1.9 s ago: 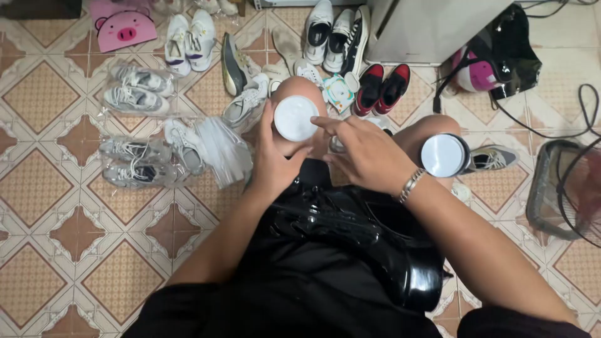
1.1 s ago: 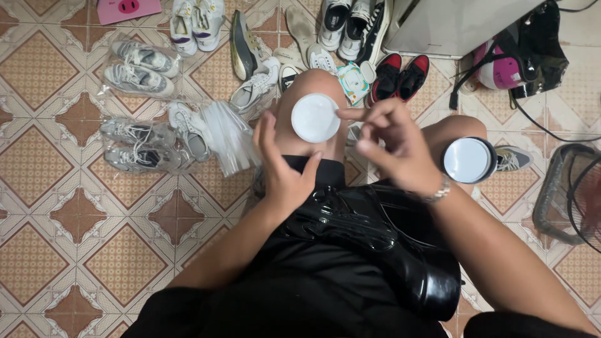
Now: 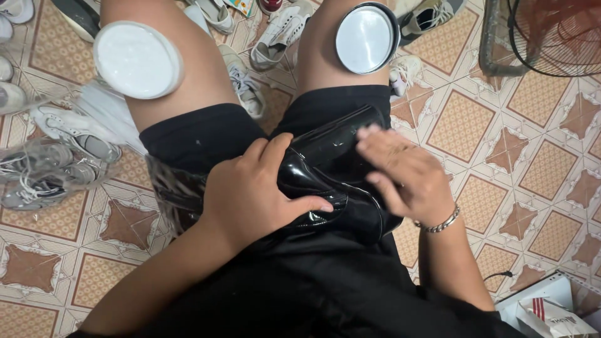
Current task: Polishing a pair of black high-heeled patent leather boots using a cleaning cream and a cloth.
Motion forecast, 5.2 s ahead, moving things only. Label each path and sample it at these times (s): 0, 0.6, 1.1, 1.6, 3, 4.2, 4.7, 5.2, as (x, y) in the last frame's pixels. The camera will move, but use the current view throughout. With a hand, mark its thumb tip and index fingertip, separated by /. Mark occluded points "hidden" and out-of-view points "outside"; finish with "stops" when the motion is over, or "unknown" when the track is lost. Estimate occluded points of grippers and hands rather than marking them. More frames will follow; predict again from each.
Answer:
left hand: (329, 211)/(287, 137) (333, 210)/(289, 136) (334, 211)/(290, 136) (334, 210)/(291, 136) (332, 212)/(294, 140) (329, 214)/(292, 142) (330, 209)/(291, 140) (304, 193)/(292, 178)
right hand: (368, 171)/(362, 144) (343, 192)/(331, 156) (379, 168)/(370, 134) (354, 165)/(349, 124) (347, 172)/(335, 133) (359, 191)/(341, 166) (379, 164)/(365, 140) (427, 148)/(421, 130)

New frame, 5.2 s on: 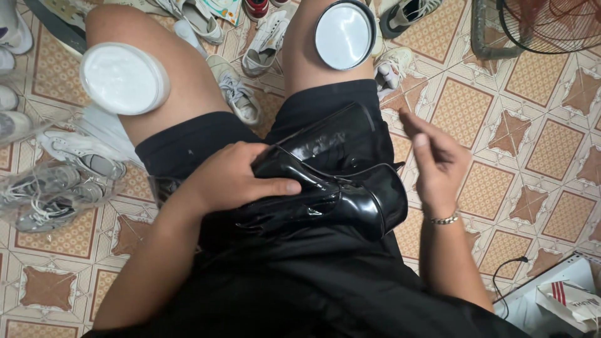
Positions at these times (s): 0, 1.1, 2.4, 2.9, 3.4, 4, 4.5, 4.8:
black patent high-heeled boot: (300, 192) (291, 206) (289, 201) (289, 198) (286, 192) (289, 188) (282, 189) (283, 187)
left hand: (296, 191)/(286, 178) (313, 223)/(286, 173) (315, 219)/(293, 172) (310, 218)/(290, 169) (299, 196)/(282, 179) (299, 190)/(285, 176) stops
right hand: (416, 137)/(409, 120) (369, 169)/(377, 133) (362, 177)/(349, 156) (348, 191)/(328, 177) (348, 141)/(333, 106) (367, 140)/(351, 108) (331, 186)/(310, 159) (342, 181)/(321, 152)

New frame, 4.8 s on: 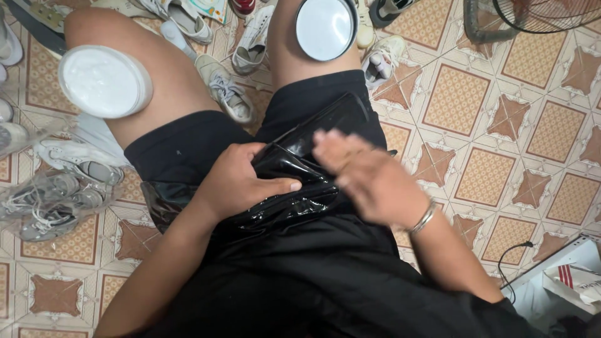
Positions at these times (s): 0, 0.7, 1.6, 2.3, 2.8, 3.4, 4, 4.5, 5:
black patent high-heeled boot: (282, 186) (282, 188) (282, 193) (273, 212) (273, 206) (273, 215) (282, 237) (296, 230) (294, 230)
left hand: (295, 189)/(282, 175) (296, 190)/(285, 174) (300, 190)/(283, 172) (296, 203)/(290, 157) (293, 202)/(284, 172) (292, 222)/(274, 186) (298, 231)/(318, 192) (297, 221)/(319, 184) (302, 217)/(319, 182)
right hand: (341, 176)/(317, 148) (354, 157)/(345, 123) (320, 175)/(296, 138) (154, 152)/(107, 120) (151, 157)/(91, 128) (305, 96)/(286, 61) (437, 213)/(448, 192) (401, 241)/(400, 220) (435, 205)/(432, 169)

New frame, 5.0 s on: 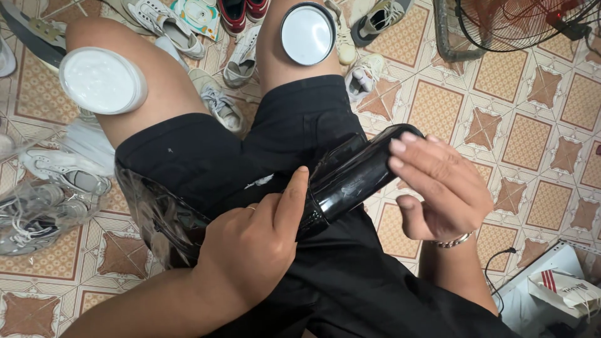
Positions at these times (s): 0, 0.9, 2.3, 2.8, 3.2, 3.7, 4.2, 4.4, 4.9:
right hand: (400, 185)/(397, 155) (381, 178)/(371, 181) (377, 186)/(370, 188) (374, 185)/(369, 187) (366, 187)/(362, 188) (374, 188)/(363, 190) (380, 186)/(369, 189) (385, 182)/(375, 189) (366, 215)/(359, 191)

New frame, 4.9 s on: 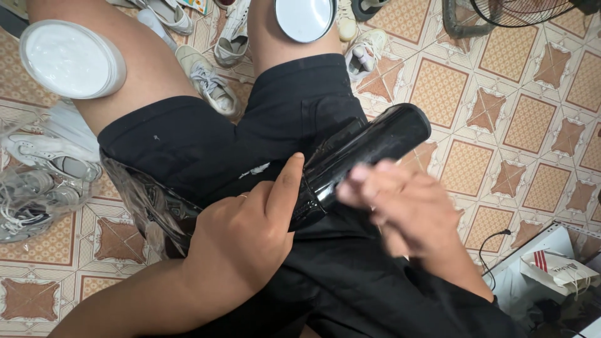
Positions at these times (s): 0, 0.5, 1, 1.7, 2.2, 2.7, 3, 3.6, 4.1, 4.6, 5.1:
black patent high-heeled boot: (272, 202) (274, 201) (275, 205) (274, 204) (272, 205) (271, 215) (268, 211) (268, 208) (264, 199) (271, 197) (277, 245)
left hand: (275, 206)/(295, 156) (281, 218)/(294, 156) (279, 212)/(299, 159) (284, 231)/(288, 158) (284, 232)/(286, 161) (274, 226)/(297, 173) (279, 227)/(293, 180) (282, 212)/(290, 186) (285, 212)/(270, 171) (284, 219)/(278, 169) (239, 273)/(255, 212)
right hand: (370, 210)/(364, 185) (415, 152)/(418, 130) (362, 229)/(352, 216) (338, 224)/(331, 206) (370, 176)/(359, 146) (379, 182)/(369, 157) (290, 248)/(301, 173) (302, 222)/(301, 160) (290, 184)/(284, 150) (360, 146)/(359, 106) (435, 215)/(405, 181)

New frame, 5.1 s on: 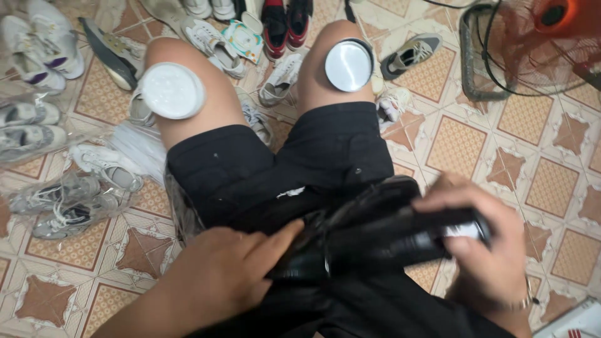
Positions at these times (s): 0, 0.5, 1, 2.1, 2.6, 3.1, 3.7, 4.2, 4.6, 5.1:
black patent high-heeled boot: (305, 249) (245, 223) (254, 188) (249, 188) (257, 179) (258, 175) (260, 176) (257, 174) (257, 176) (257, 171)
left hand: (265, 274)/(289, 221) (245, 215)/(255, 193) (256, 176)/(258, 168) (254, 174)/(262, 167) (261, 167)/(263, 165) (261, 156)/(261, 164) (261, 159)/(262, 166) (261, 156)/(265, 160) (260, 152)/(268, 162) (257, 146)/(267, 154)
right hand: (443, 233)/(419, 209) (343, 296)/(331, 257) (318, 198)/(308, 170) (188, 131)/(182, 109) (315, 186)/(316, 181) (319, 184)/(309, 170) (301, 215)/(285, 197) (301, 223)/(282, 205) (291, 202)/(284, 175) (302, 191)/(297, 167)

